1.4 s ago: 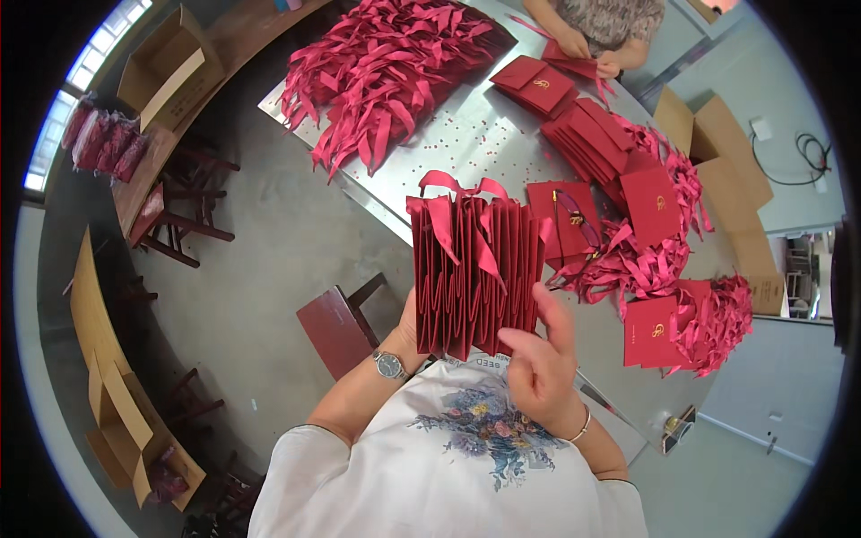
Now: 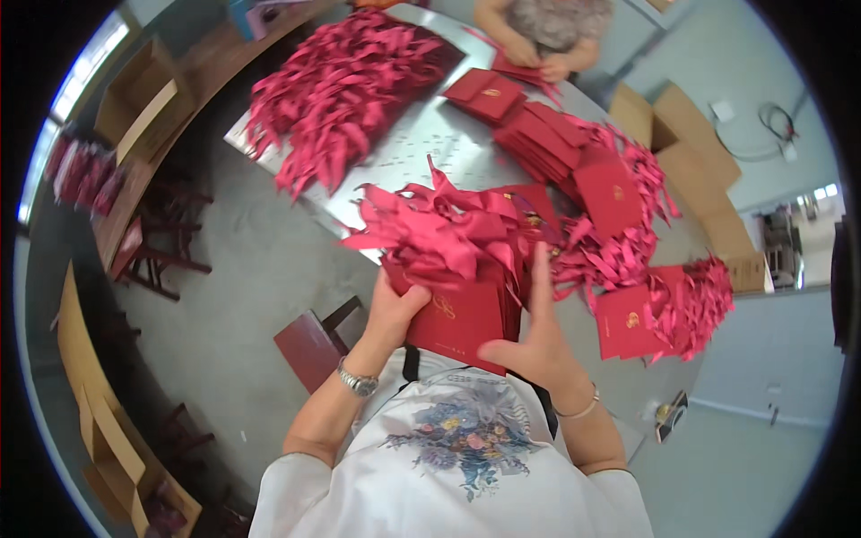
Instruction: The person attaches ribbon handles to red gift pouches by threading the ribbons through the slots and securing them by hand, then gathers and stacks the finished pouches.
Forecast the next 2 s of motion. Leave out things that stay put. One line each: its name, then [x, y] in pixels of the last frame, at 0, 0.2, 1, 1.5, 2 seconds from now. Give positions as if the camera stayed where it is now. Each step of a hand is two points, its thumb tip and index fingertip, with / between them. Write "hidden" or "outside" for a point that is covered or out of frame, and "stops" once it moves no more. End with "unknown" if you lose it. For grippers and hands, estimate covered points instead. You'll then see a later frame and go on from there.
stack of red gift pouches with ribbon handles: [455, 276] [526, 291] [567, 334] [598, 330] [450, 440]
left hand: [429, 287]/[424, 255] [497, 340]/[498, 301] [548, 368]/[562, 343] [581, 357]/[580, 323] [437, 470]/[422, 431]
right hand: [485, 344]/[544, 249] [540, 349]/[614, 285] [562, 367]/[592, 309] [607, 360]/[627, 311] [475, 411]/[467, 357]

